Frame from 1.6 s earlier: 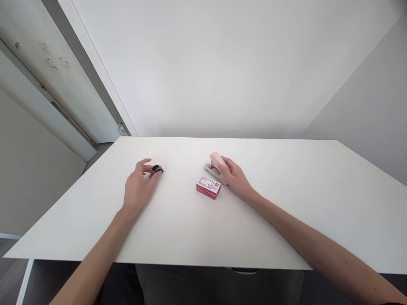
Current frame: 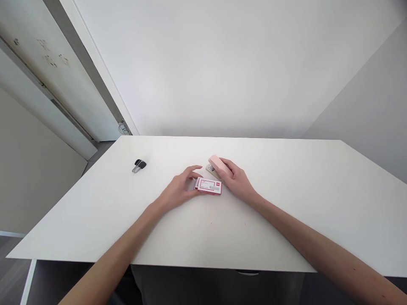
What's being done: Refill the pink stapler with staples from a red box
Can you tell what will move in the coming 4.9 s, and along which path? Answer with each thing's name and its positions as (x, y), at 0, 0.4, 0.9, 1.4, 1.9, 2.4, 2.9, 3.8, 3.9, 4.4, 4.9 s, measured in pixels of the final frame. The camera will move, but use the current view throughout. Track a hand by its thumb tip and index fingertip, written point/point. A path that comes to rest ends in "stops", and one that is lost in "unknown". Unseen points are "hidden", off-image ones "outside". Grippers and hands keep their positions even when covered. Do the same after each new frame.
pink stapler: (218, 167) (218, 168) (218, 168) (219, 168) (219, 168) (219, 168) (215, 170) (214, 175) (214, 175) (214, 177) (213, 179)
red and white staple box: (209, 185) (185, 172) (161, 170) (167, 170) stops
red and white staple box: (207, 189) (182, 176) (151, 171) (146, 174) (144, 171) (145, 174) (147, 177) stops
red and white staple box: (207, 192) (182, 180) (170, 180) stops
left hand: (205, 190)/(203, 168) (181, 178)/(173, 161) (157, 174)/(148, 158) (153, 173)/(148, 167) (150, 169)/(143, 162) (174, 184)/(175, 171) (184, 184)/(187, 176) (208, 178)/(204, 182) (209, 179)/(202, 185) (211, 182)/(196, 187) (213, 187)/(209, 188)
right hand: (217, 169)/(215, 161) (219, 175)/(216, 160) (222, 174)/(219, 162) (222, 174)/(219, 163) (222, 174)/(219, 163) (220, 173)/(219, 161) (214, 174)/(214, 167) (212, 179)/(212, 173) stops

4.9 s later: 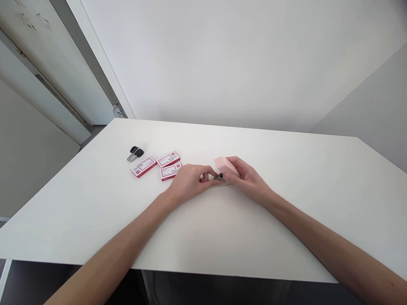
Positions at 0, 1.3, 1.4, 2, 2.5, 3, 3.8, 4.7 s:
left hand: (221, 182)/(215, 182) (218, 181)/(218, 183) (218, 181)/(218, 183) (217, 180)/(217, 183) (220, 180)/(219, 182) (219, 180)/(218, 182) (219, 180)/(219, 182) (191, 141)/(187, 152)

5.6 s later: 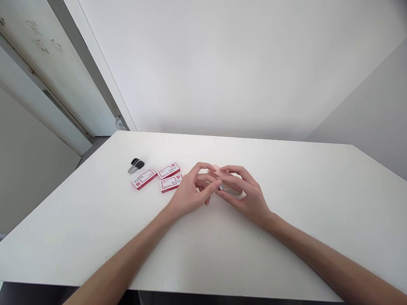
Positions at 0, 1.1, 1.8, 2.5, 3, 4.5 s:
pink stapler: (216, 171) (194, 157) (159, 150) (166, 161) stops
red and white staple box: (171, 183) (171, 183) (173, 192) (175, 201) (194, 210) (224, 210)
small strip of metal staples: (221, 186) (227, 169) (225, 171) (224, 173) hidden (209, 205)
left hand: (224, 181)/(217, 175) (209, 178)/(204, 157) (188, 169)/(178, 149) (167, 207)/(167, 195) (186, 217)/(182, 196) (209, 210)/(198, 189)
right hand: (220, 191)/(215, 181) (230, 169)/(225, 170) (229, 173)/(223, 172) (227, 176)/(221, 175) (217, 206)/(208, 200) (212, 211)/(210, 203)

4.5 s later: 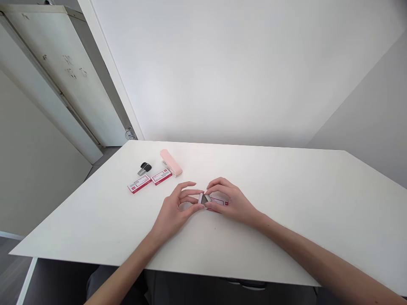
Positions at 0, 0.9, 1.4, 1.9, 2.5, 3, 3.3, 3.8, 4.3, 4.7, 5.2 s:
red and white staple box: (215, 202) (208, 197) (209, 200) (202, 195) (188, 194) (156, 190) stops
left hand: (203, 203)/(196, 186) (199, 201)/(196, 195) (202, 205)/(202, 200) (197, 203)/(193, 192) (184, 201)/(179, 191) (154, 195)/(146, 189) (145, 212)/(134, 216) (160, 210)/(138, 222) (167, 184)/(161, 173) (167, 181)/(162, 172) (166, 180)/(165, 174)
right hand: (206, 204)/(205, 198) (209, 204)/(204, 194) (208, 209)/(202, 197) (209, 198)/(211, 189) (209, 196)/(209, 189) (211, 195)/(210, 191) (215, 190)/(227, 195) (224, 192)/(240, 191) (220, 191)/(238, 190) (219, 190)/(237, 190) (216, 192)/(234, 190)

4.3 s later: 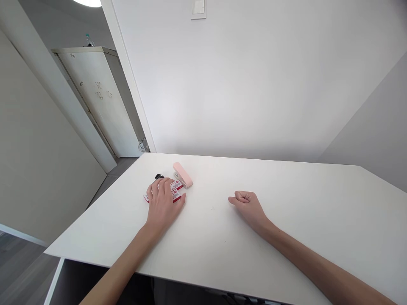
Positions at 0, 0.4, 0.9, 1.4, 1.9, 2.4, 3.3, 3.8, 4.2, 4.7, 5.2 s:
pink stapler: (182, 175) (182, 175) (182, 175) (182, 175) (183, 175) (200, 180) (212, 209) (217, 215) (216, 220) (221, 217) (232, 215)
left hand: (182, 194)/(177, 183) (181, 191)/(177, 182) (180, 190)/(180, 184) (186, 202)/(187, 192) (186, 207)/(190, 199) (191, 210)/(195, 205) (203, 215)/(202, 210) (204, 220)/(205, 218) (211, 225)/(209, 225) (216, 228)/(213, 228) (229, 236)/(225, 230)
right hand: (232, 202)/(249, 202) (230, 202)/(248, 202) (228, 203)/(245, 203) (202, 195)/(206, 191) (187, 184)/(190, 182) (210, 189)/(209, 190) (233, 215)/(225, 204) (223, 221)/(226, 212) (218, 226)/(216, 212) (223, 226)/(221, 214) (233, 219)/(231, 208)

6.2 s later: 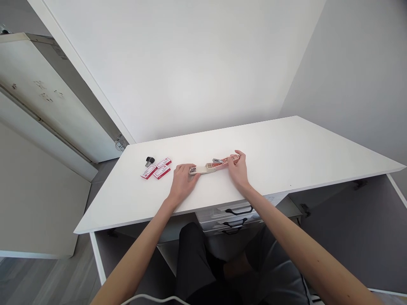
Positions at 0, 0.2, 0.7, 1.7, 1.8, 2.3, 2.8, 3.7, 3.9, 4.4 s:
red and white staple box: (162, 172) (162, 172) (166, 171) (187, 186) (187, 185) (189, 188) (192, 183) (194, 183) (194, 183) (191, 187)
left hand: (198, 173)/(196, 168) (195, 173)/(191, 165) (166, 178)/(161, 172) (183, 188)/(180, 175) (184, 188)/(180, 175) (186, 191)/(183, 177) (181, 186)/(181, 179) (181, 187)/(183, 180) stops
right hand: (229, 158)/(235, 151) (232, 161)/(237, 153) (243, 166)/(245, 161) (198, 181)/(198, 180) (199, 182)/(198, 180) (198, 183)/(197, 182) (199, 179)/(199, 172) (201, 173)/(201, 174) (200, 175)/(200, 175) (197, 180)/(193, 179)

